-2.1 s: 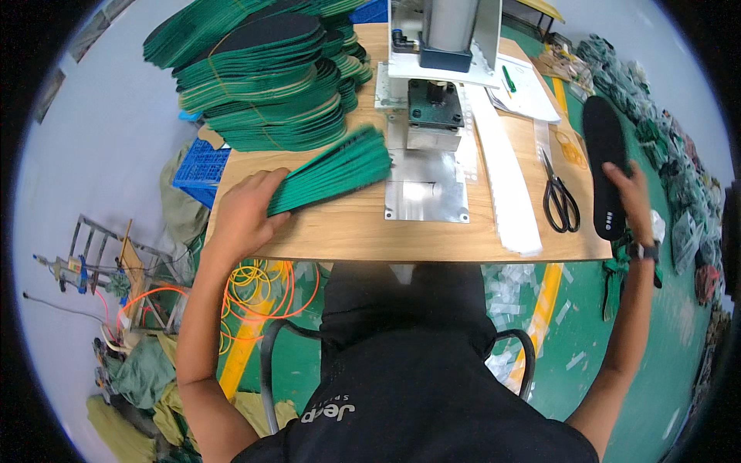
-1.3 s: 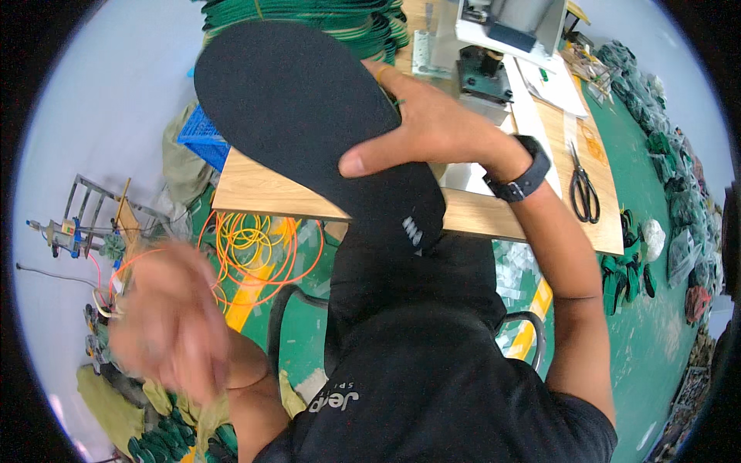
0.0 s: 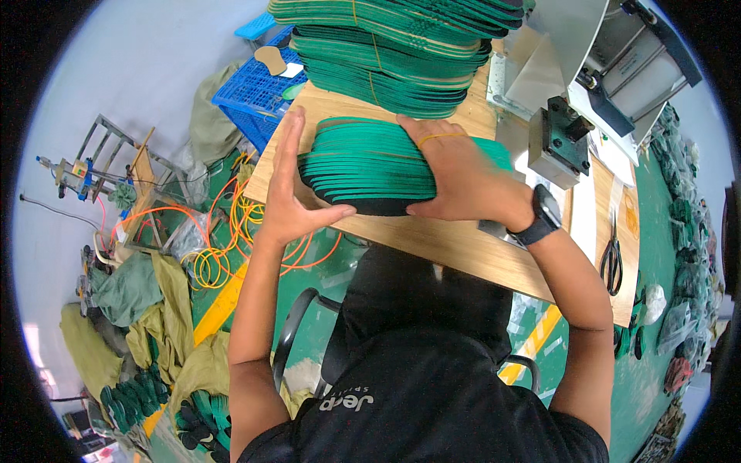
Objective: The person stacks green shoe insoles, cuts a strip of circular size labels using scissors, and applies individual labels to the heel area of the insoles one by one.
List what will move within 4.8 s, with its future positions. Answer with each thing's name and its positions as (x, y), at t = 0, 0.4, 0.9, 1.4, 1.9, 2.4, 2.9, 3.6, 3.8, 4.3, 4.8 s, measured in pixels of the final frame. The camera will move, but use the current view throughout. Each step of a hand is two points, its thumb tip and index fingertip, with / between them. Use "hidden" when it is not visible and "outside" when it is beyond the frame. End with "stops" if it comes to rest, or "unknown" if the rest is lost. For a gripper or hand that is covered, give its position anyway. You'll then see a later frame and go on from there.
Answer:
stack of green insoles: (376, 141) (380, 148) (368, 201) (379, 403) (567, 290) (579, 257) (656, 244) (626, 321) (599, 358) hidden hidden
stack of black-topped green insoles: (376, 185) (381, 191) (375, 257) (411, 442) (542, 332) (552, 323) (629, 309) (614, 355) (580, 385) hidden hidden
yellow rubber band: (433, 138) (431, 127) (439, 169) (458, 347) (566, 266) (580, 306) (591, 349) (568, 365) (583, 382) hidden hidden
left hand: (352, 210)/(294, 111) (361, 225)/(313, 122) (287, 169)/(299, 137) (472, 321)/(479, 318) (544, 264)/(535, 261) (559, 334)/(558, 332) (530, 344)/(569, 280) (559, 383)/(601, 326) (537, 394)/(582, 360) (596, 324)/(614, 312) (631, 368)/(655, 334)
right hand: (413, 208)/(406, 112) (413, 211)/(408, 109) (418, 267)/(396, 171) (457, 435)/(425, 362) (550, 355)/(602, 299) (558, 334)/(585, 292) (621, 340)/(640, 282) (580, 386)/(601, 349) (585, 406)/(586, 373) (698, 296)/(704, 293) (597, 258)/(601, 258)

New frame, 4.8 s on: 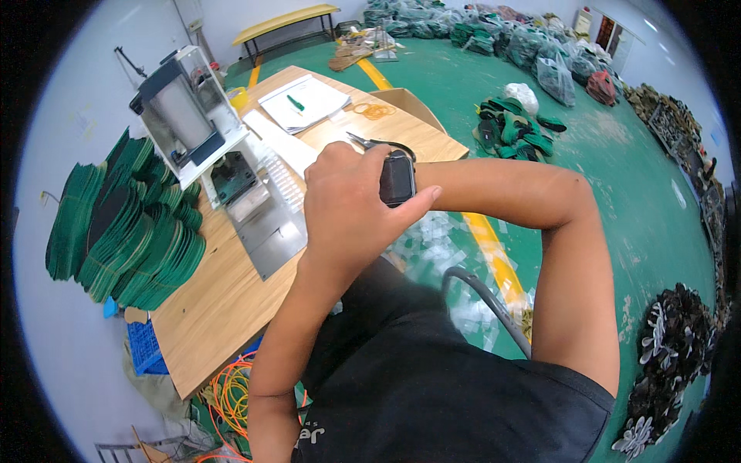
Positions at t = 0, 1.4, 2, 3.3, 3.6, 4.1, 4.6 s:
stack of black-topped green insoles: (72, 220) (72, 220) (78, 215) (211, 356) (212, 354) (212, 351) (213, 336)
left hand: (415, 189)/(384, 151) (216, 250)/(208, 231) (48, 254)/(57, 243) (193, 366)/(165, 368) (191, 369)/(171, 362) (191, 363)/(168, 361) (194, 376)/(161, 363)
right hand: (323, 191)/(327, 185) (288, 286)/(281, 271) (56, 182)/(65, 197) (219, 381)/(185, 332) (217, 377)/(190, 330) (210, 370)/(188, 333) (205, 350)/(183, 327)

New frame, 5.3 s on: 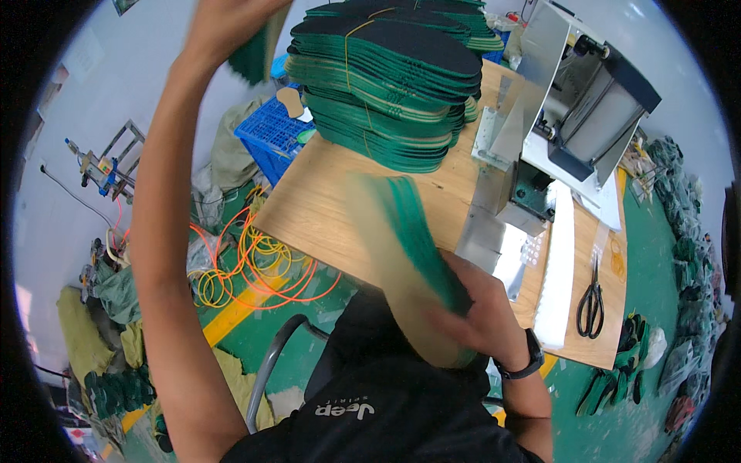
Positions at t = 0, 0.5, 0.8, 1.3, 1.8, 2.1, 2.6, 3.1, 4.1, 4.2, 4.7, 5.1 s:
stack of black-topped green insoles: (411, 266) (422, 237) (398, 266) (429, 259) (435, 261) (448, 277) (452, 274) (442, 277) (448, 216) stops
stack of green insoles: (257, 46) (323, 22) stops
clear strip of labels: (531, 249) (531, 249) (531, 249) (531, 249) (531, 249) (531, 249) (531, 249) (531, 249) hidden hidden hidden (516, 278)
left hand: outside (397, 296)/(400, 227) (334, 284)/(373, 238) (363, 268)/(365, 220) (369, 260)/(370, 218) (385, 240)/(391, 213) (375, 242)/(387, 216) (363, 282)/(374, 207) (390, 217)/(396, 158) (390, 215)/(394, 157) (368, 206)/(354, 158) (428, 316)/(421, 331)
right hand: (429, 314)/(437, 252) (415, 283)/(422, 247) (408, 277)/(405, 226) (459, 298)/(474, 251) (467, 300)/(487, 258) (499, 291)/(506, 271) (522, 295)/(511, 274) (485, 327)/(516, 287) (495, 247)/(523, 230) (495, 245)/(522, 228) (532, 251)/(542, 230) (516, 299)/(519, 294)

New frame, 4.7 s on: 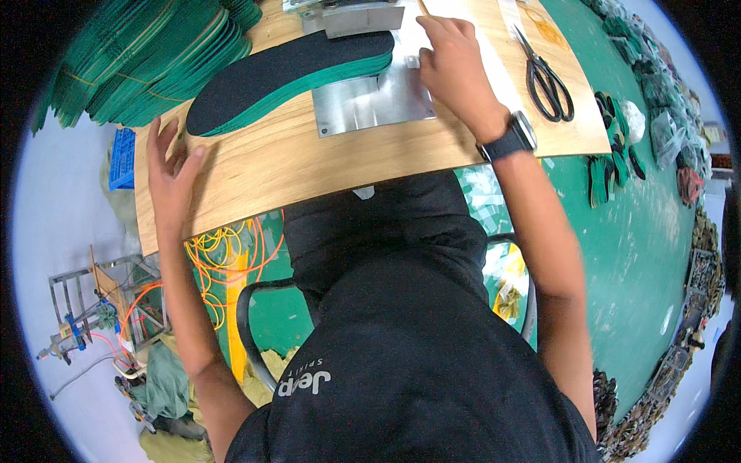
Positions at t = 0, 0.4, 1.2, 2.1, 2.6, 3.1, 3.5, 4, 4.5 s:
clear strip of labels: hidden (418, 89) (396, 203) (366, 196) (373, 202) (401, 208) (392, 226) (457, 223) (384, 159)
black scissors: (545, 81) (545, 81) (538, 68) (472, 225) (458, 233) (460, 233) (456, 242) (547, 78) (543, 70)
left hand: (199, 143)/(158, 117) (333, 201)/(345, 221) (371, 183)/(389, 183) (359, 184)/(369, 187) (366, 188)/(372, 190) (395, 194)/(399, 198) (389, 213)/(389, 220) (441, 227)/(442, 221) (373, 160)/(379, 139)
right hand: (421, 49)/(417, 19) (436, 112)/(437, 105) (538, 94)/(552, 85) (477, 285)/(447, 208) (471, 289)/(439, 207) (471, 285)/(435, 208) (465, 283)/(446, 228) (549, 89)/(564, 67) (384, 187)/(384, 180)

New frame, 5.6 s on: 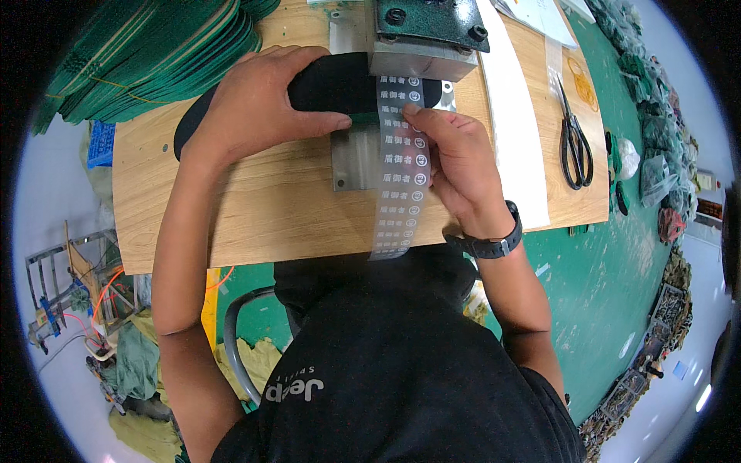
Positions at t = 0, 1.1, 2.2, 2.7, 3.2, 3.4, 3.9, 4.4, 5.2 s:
clear strip of labels: (402, 164) (414, 168) (393, 180) (404, 176) (399, 181) (392, 182) (406, 173) (407, 175) (394, 183)
left hand: (326, 118)/(319, 53) (273, 84)/(274, 78) (332, 114)/(330, 48) (272, 70)/(281, 61) (283, 78)/(285, 64) (325, 111)/(320, 54) (330, 121)/(323, 58) (270, 76)/(280, 62) (324, 111)/(316, 39)
right hand: (412, 107)/(406, 133) (427, 153)/(418, 173) (427, 127)/(415, 150) (425, 123)/(419, 148) (417, 119)/(411, 150) (425, 115)/(413, 153) (426, 122)/(409, 146) (431, 119)/(417, 134) (414, 112)/(403, 139)

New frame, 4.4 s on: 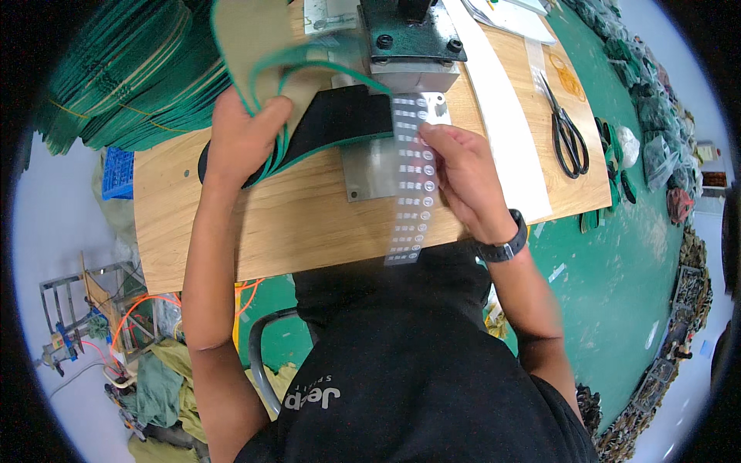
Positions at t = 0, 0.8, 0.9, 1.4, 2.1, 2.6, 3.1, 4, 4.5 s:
clear strip of labels: (412, 181) (401, 189) (402, 185) (410, 175) (404, 175) (404, 178) (404, 165) (425, 161) (399, 161)
left hand: (282, 101)/(289, 89) (332, 130)/(318, 66) (340, 138)/(326, 59) (290, 100)/(290, 94) (278, 103)/(281, 97) (340, 137)/(325, 73) (295, 100)/(296, 80) (324, 129)/(316, 76) (279, 101)/(281, 88)
right hand: (427, 127)/(417, 142) (412, 123)/(405, 148) (415, 124)/(408, 149) (429, 127)/(421, 144) (405, 127)/(402, 148) (410, 128)/(404, 150) (410, 125)/(405, 147) (437, 130)/(427, 146) (400, 128)/(398, 149)

